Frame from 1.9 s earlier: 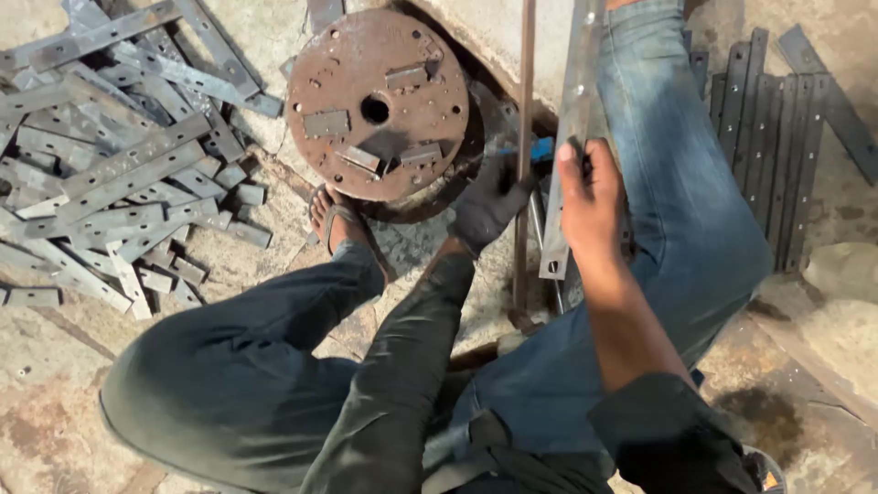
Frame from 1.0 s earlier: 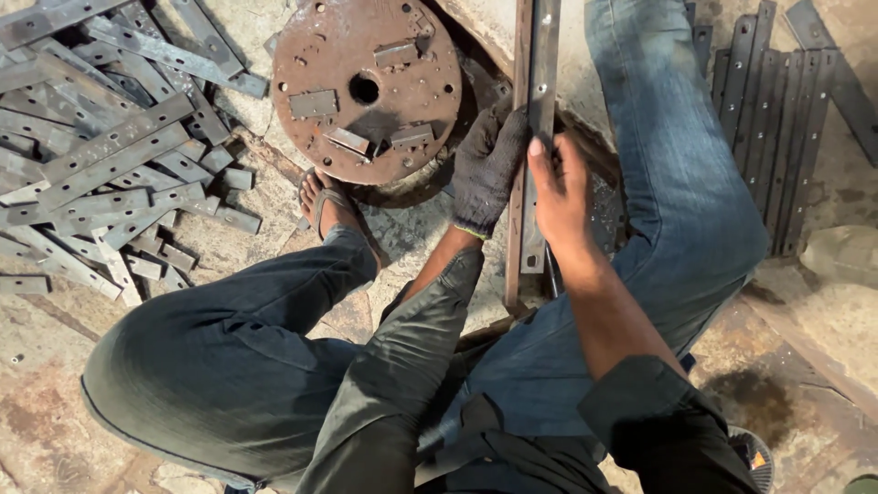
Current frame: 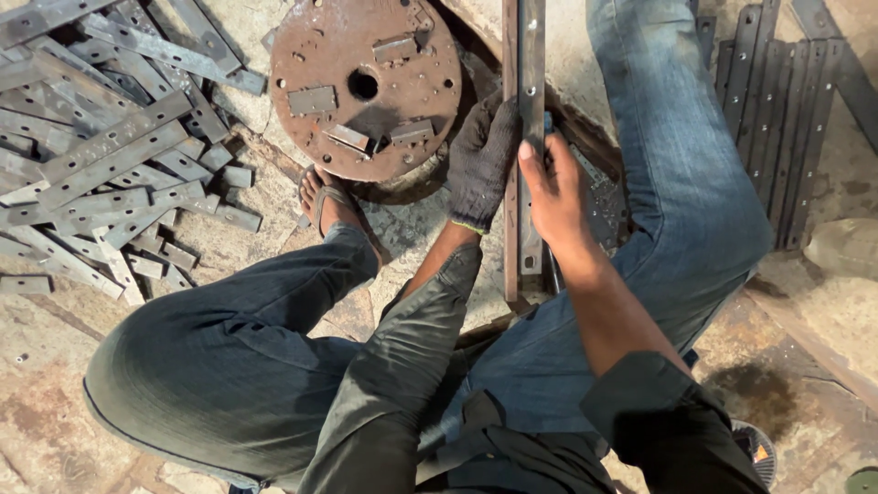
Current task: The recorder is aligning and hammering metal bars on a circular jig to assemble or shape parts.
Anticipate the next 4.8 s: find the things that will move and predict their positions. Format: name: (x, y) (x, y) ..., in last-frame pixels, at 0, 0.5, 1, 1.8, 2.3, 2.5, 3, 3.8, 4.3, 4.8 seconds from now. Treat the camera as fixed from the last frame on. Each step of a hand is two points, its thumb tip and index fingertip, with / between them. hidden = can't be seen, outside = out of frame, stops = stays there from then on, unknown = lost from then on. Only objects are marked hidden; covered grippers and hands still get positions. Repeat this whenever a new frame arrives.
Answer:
grey flat metal bar with holes: (531, 117) (535, 120) (539, 118) (541, 118) (539, 115) (561, 101) (539, 114) (532, 116) stops
left hand: (511, 109)/(516, 93) (513, 114)/(522, 102) (516, 115)/(526, 108) (519, 115)/(528, 105) (518, 112)/(526, 113) (500, 104)/(505, 91) (498, 106)/(503, 89) (510, 108)/(515, 99) stops
right hand: (522, 149)/(526, 153) (527, 146)/(528, 155) (530, 142)/(528, 147) (531, 139)/(532, 148) (533, 137)/(533, 149) (557, 122)/(544, 116) (535, 135)/(539, 136) (528, 135)/(531, 138) stops

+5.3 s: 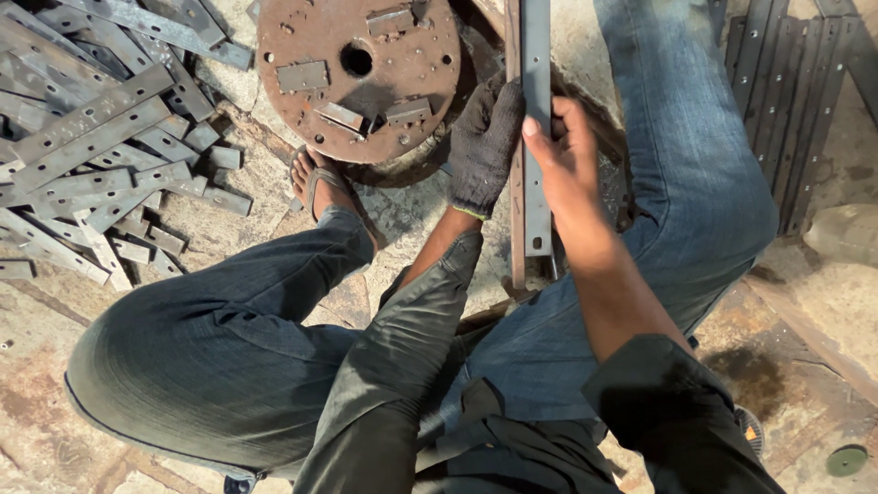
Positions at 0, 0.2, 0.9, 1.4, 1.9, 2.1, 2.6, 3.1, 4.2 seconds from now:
grey flat metal bar with holes: (536, 102) (559, 92) (538, 101) (541, 100) (543, 102) (543, 102) (542, 103) (564, 104) (465, 109)
long rusty straight bar: (516, 143) (508, 139) (517, 142) (520, 143) (521, 144) (521, 145) (521, 145) (497, 149) (453, 230)
left hand: (516, 93)/(522, 82) (505, 87)/(514, 77) (515, 91)/(520, 74) (518, 90)/(522, 74) (521, 95)/(527, 76) (520, 95)/(526, 81) (520, 96)/(529, 89) (500, 139)/(497, 132) (457, 142)/(482, 157)
right hand: (528, 124)/(535, 110) (557, 108)/(557, 84) (532, 118)/(535, 119) (536, 115)/(538, 116) (537, 116)/(539, 116) (538, 116)/(539, 114) (538, 117)/(538, 116) (561, 113)/(564, 113) (466, 133)/(478, 123)

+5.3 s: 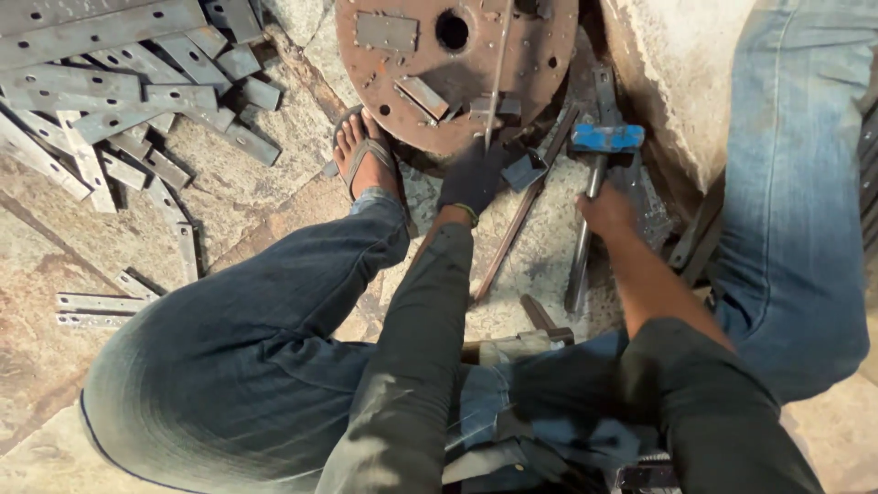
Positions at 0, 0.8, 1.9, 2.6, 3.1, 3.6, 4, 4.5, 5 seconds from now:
grey flat metal bar with holes: (502, 62) (510, 64) (506, 53) (509, 55) (511, 44) (512, 42) (500, 48) (498, 59) (639, 119)
blue-headed hammer: (605, 139) (708, 42) (607, 48) (604, 60) (559, 100) (575, 35) (602, 72) (605, 133) (597, 134)
left hand: (498, 144)/(490, 145) (505, 156)/(499, 144) (500, 149)/(491, 157) (506, 129)/(497, 135) (507, 126)/(499, 135) (504, 134)/(492, 149) (500, 141)/(489, 154) (506, 151)/(489, 158) (610, 190)/(597, 173)
right hand: (576, 197)/(598, 189) (637, 113)/(674, 107) (578, 119)/(604, 90) (576, 117)/(604, 90) (561, 157)/(590, 126) (564, 101)/(592, 91) (590, 143)/(615, 134) (585, 196)/(607, 188) (624, 123)/(629, 114)

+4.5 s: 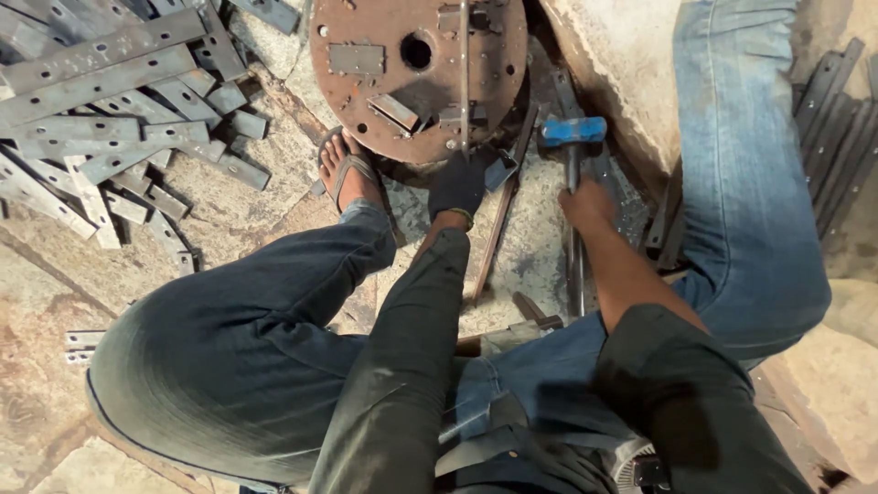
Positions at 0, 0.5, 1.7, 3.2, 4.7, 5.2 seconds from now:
grey flat metal bar with holes: (465, 71) (594, 108) (677, 135) (634, 138) stops
long rusty straight bar: (505, 203) (505, 203) (518, 168) (597, 166) (587, 168) (589, 172)
blue-headed hammer: (572, 132) (593, 134) stops
left hand: (481, 153)/(467, 162) (577, 175)/(565, 163) (530, 222)/(515, 203) (622, 116)/(635, 106) (612, 111)/(620, 107) (615, 112)/(620, 103)
right hand: (561, 191)/(581, 182) (580, 112)/(585, 105) (661, 154)/(646, 142) (624, 154)/(623, 157) (616, 152)/(615, 154) (617, 147)/(616, 152)

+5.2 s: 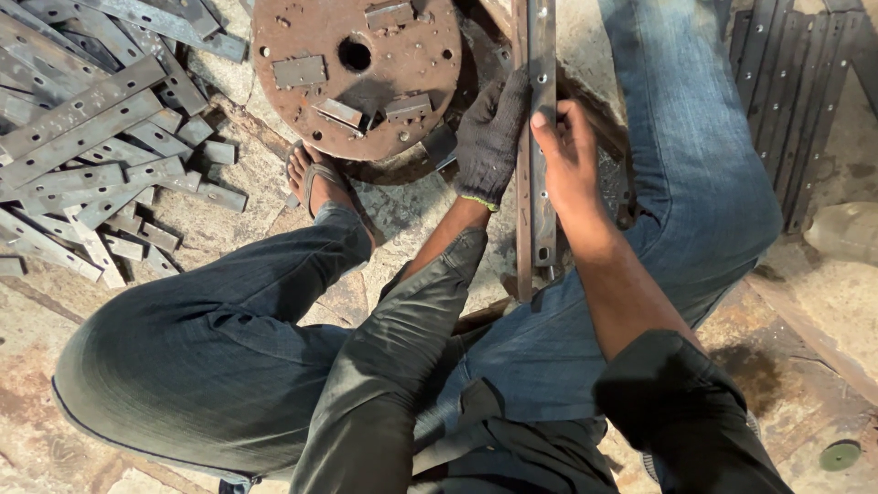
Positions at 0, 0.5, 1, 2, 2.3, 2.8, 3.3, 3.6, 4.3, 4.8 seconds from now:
grey flat metal bar with holes: (543, 104) (546, 105) (543, 105) (540, 110) (570, 93) (554, 103) (537, 104) stops
right hand: (533, 116)/(537, 122) (535, 117)/(540, 122) (532, 117)/(536, 123) (529, 122)/(533, 127) (564, 105)/(565, 89) (547, 117)/(552, 110) (531, 120)/(536, 115) stops

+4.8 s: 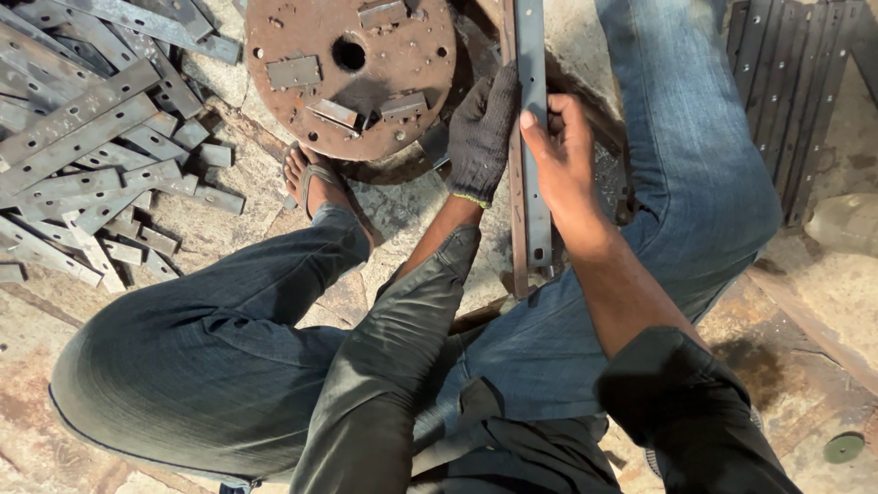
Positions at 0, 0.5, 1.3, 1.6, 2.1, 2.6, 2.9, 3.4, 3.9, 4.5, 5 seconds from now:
grey flat metal bar with holes: (534, 103) (534, 103) (526, 103) (523, 105) (524, 119) (523, 126) (520, 123) (524, 120) stops
left hand: (510, 80)/(523, 77) (508, 81)/(521, 74) (515, 83)/(512, 87) (506, 85)/(503, 67) (501, 80)/(503, 67) (500, 78)/(506, 65) (498, 78)/(511, 67) (500, 77)/(502, 69) (502, 79)/(507, 75) stops
right hand: (524, 116)/(531, 112) (524, 117)/(529, 110) (522, 121)/(530, 95) (525, 121)/(529, 96) (528, 123)/(528, 97) (526, 119)/(525, 97) (525, 119)/(525, 95) (529, 117)/(528, 93) stops

